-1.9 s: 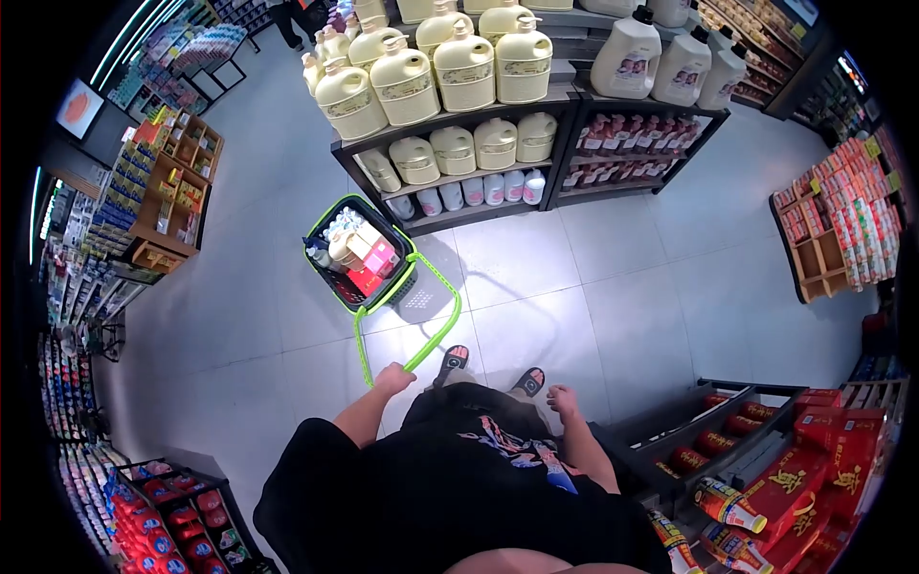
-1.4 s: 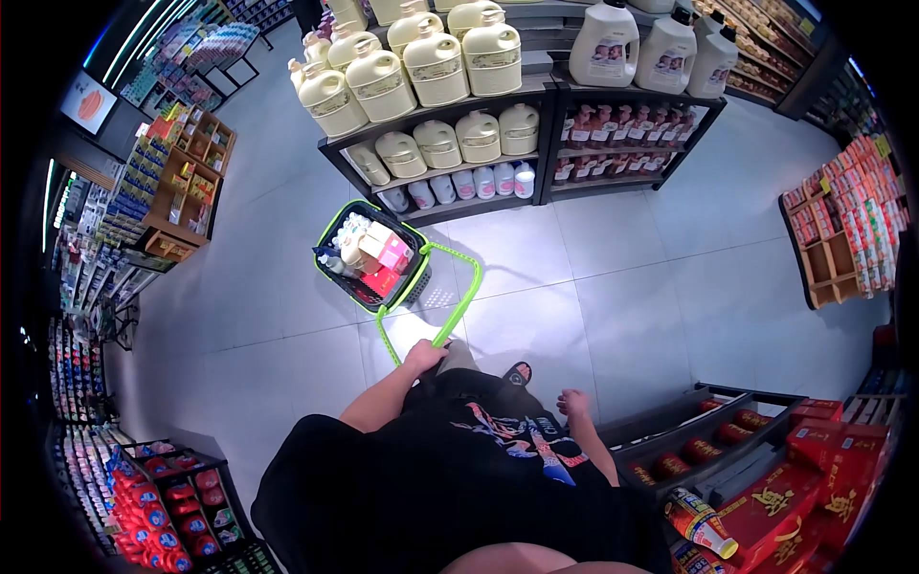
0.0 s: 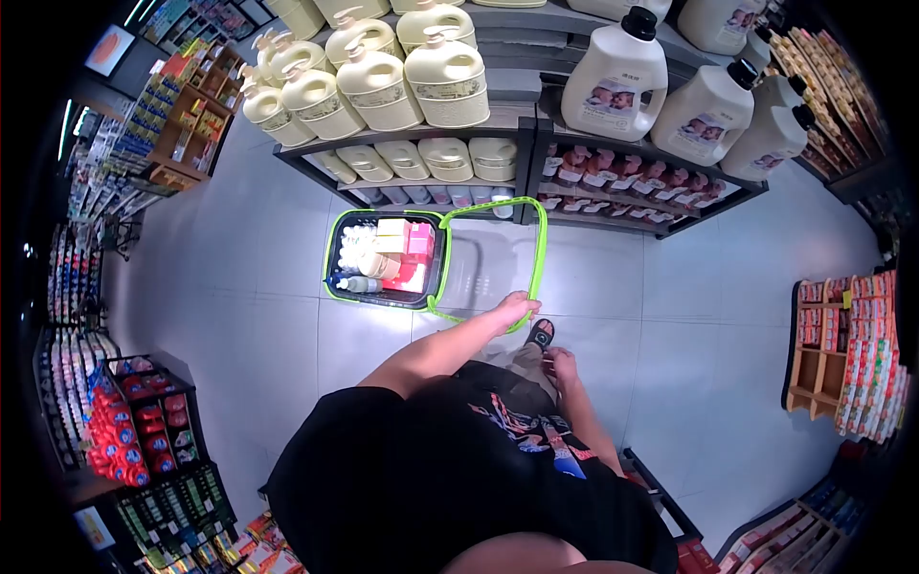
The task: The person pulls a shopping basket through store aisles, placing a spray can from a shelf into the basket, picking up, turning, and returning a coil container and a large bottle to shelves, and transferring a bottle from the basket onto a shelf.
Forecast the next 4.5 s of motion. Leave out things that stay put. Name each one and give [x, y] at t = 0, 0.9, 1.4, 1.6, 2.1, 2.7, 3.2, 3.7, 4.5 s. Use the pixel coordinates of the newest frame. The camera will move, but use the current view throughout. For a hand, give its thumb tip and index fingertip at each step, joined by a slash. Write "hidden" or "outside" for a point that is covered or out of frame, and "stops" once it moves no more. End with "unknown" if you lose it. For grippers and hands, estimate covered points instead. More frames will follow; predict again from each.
large cream pump bottle: [378, 265] [384, 251] [373, 238] [372, 236] [367, 240] [356, 238] [438, 226] [515, 179] [507, 176]
left hand: [540, 304]/[537, 308] [434, 289]/[432, 293] [377, 245]/[365, 246] [374, 243]/[367, 244] [374, 253]/[366, 251] [364, 259]/[359, 252] [425, 239]/[426, 227] [487, 138]/[494, 132] [447, 185]/[494, 190]
right hand: [549, 348]/[544, 350] [568, 288]/[570, 291] [499, 287]/[505, 289] [497, 269]/[503, 272] [506, 270]/[513, 273] [442, 246]/[443, 232] [461, 248]/[448, 234] [548, 196]/[534, 173] [554, 153]/[541, 131]

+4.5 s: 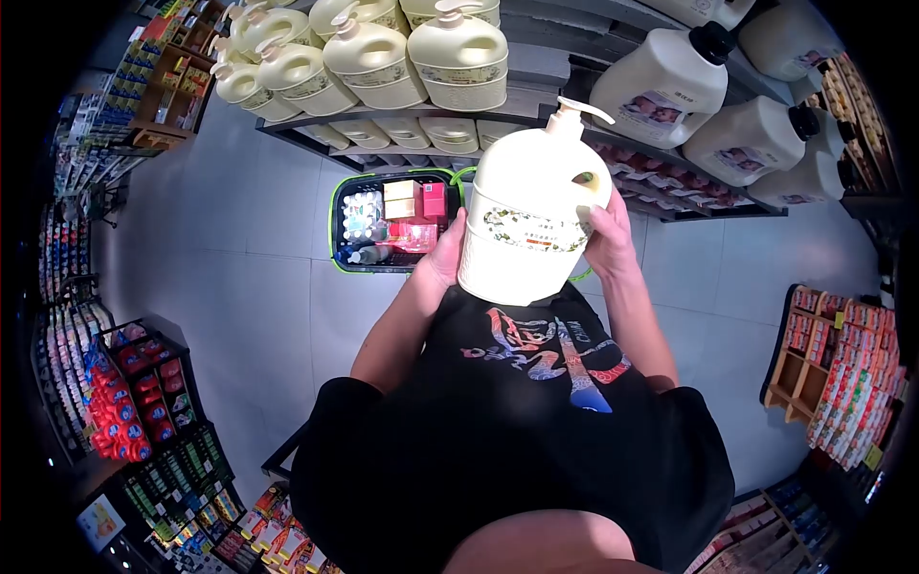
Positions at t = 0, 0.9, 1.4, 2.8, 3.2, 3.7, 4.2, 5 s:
large cream pump bottle: [531, 215] [530, 203] [536, 203] [559, 230] [519, 247] [527, 230] [544, 182] [513, 229]
left hand: [458, 205]/[511, 207] [480, 239]/[514, 209] [486, 234]/[518, 211] [531, 211]/[559, 228] [520, 226]/[551, 207] [498, 208]/[533, 209] [481, 169]/[524, 162] [473, 204]/[512, 207]

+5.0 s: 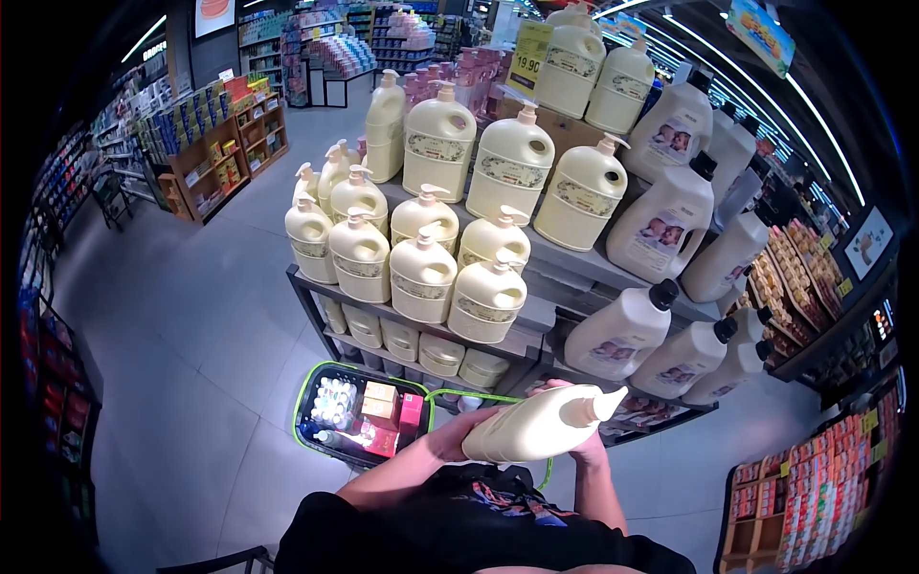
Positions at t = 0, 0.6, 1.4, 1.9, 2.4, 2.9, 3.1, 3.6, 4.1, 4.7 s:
large cream pump bottle: [534, 426] [524, 420] [553, 448] [566, 475] [583, 484] [575, 475] [575, 475] [572, 420] [572, 413] [555, 455]
left hand: [499, 409]/[524, 416] [500, 416]/[525, 438] [520, 430]/[538, 452] [533, 446]/[549, 458] [544, 437]/[558, 444] [531, 427]/[550, 433] [530, 424]/[550, 430] [524, 394]/[549, 393] [530, 386]/[558, 392] [524, 403]/[549, 427]
right hand: [551, 452]/[552, 382] [553, 435]/[548, 379] [582, 459]/[585, 416] [609, 466]/[599, 433] [656, 428]/[618, 427] [634, 396]/[610, 394] [636, 397]/[609, 392] [593, 441]/[594, 420] [589, 452]/[602, 417] [604, 435]/[593, 412]

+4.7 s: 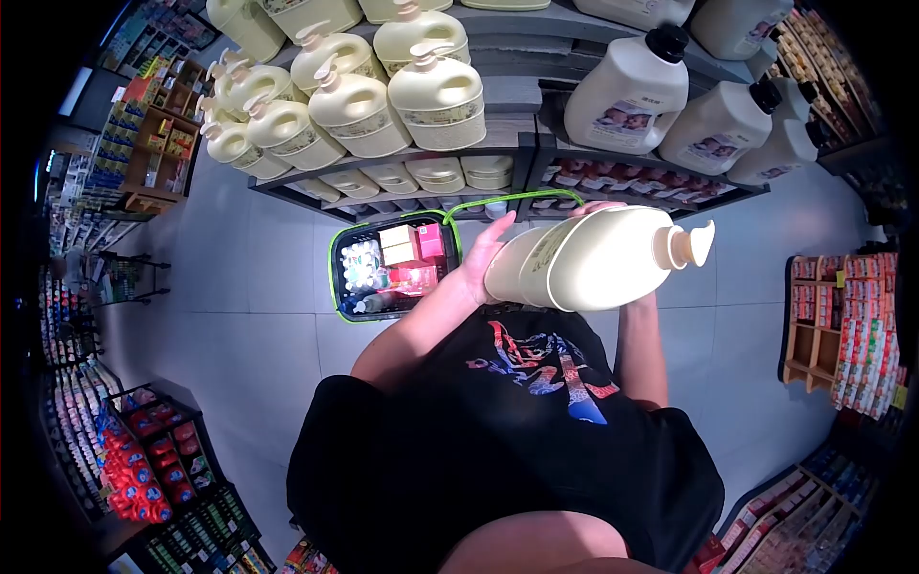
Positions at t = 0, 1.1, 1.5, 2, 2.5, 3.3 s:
large cream pump bottle: [582, 261] [529, 120] [525, 117] [522, 107] [518, 101] [507, 101]
left hand: [512, 214]/[555, 236] [486, 135]/[514, 140] [483, 123]/[509, 136] [486, 113]/[510, 113] [497, 117]/[522, 127] [446, 260]/[454, 265]
right hand: [617, 251]/[596, 216] [539, 125]/[559, 93] [535, 116]/[553, 84] [537, 135]/[558, 124] [529, 137]/[529, 140] [582, 299]/[580, 303]

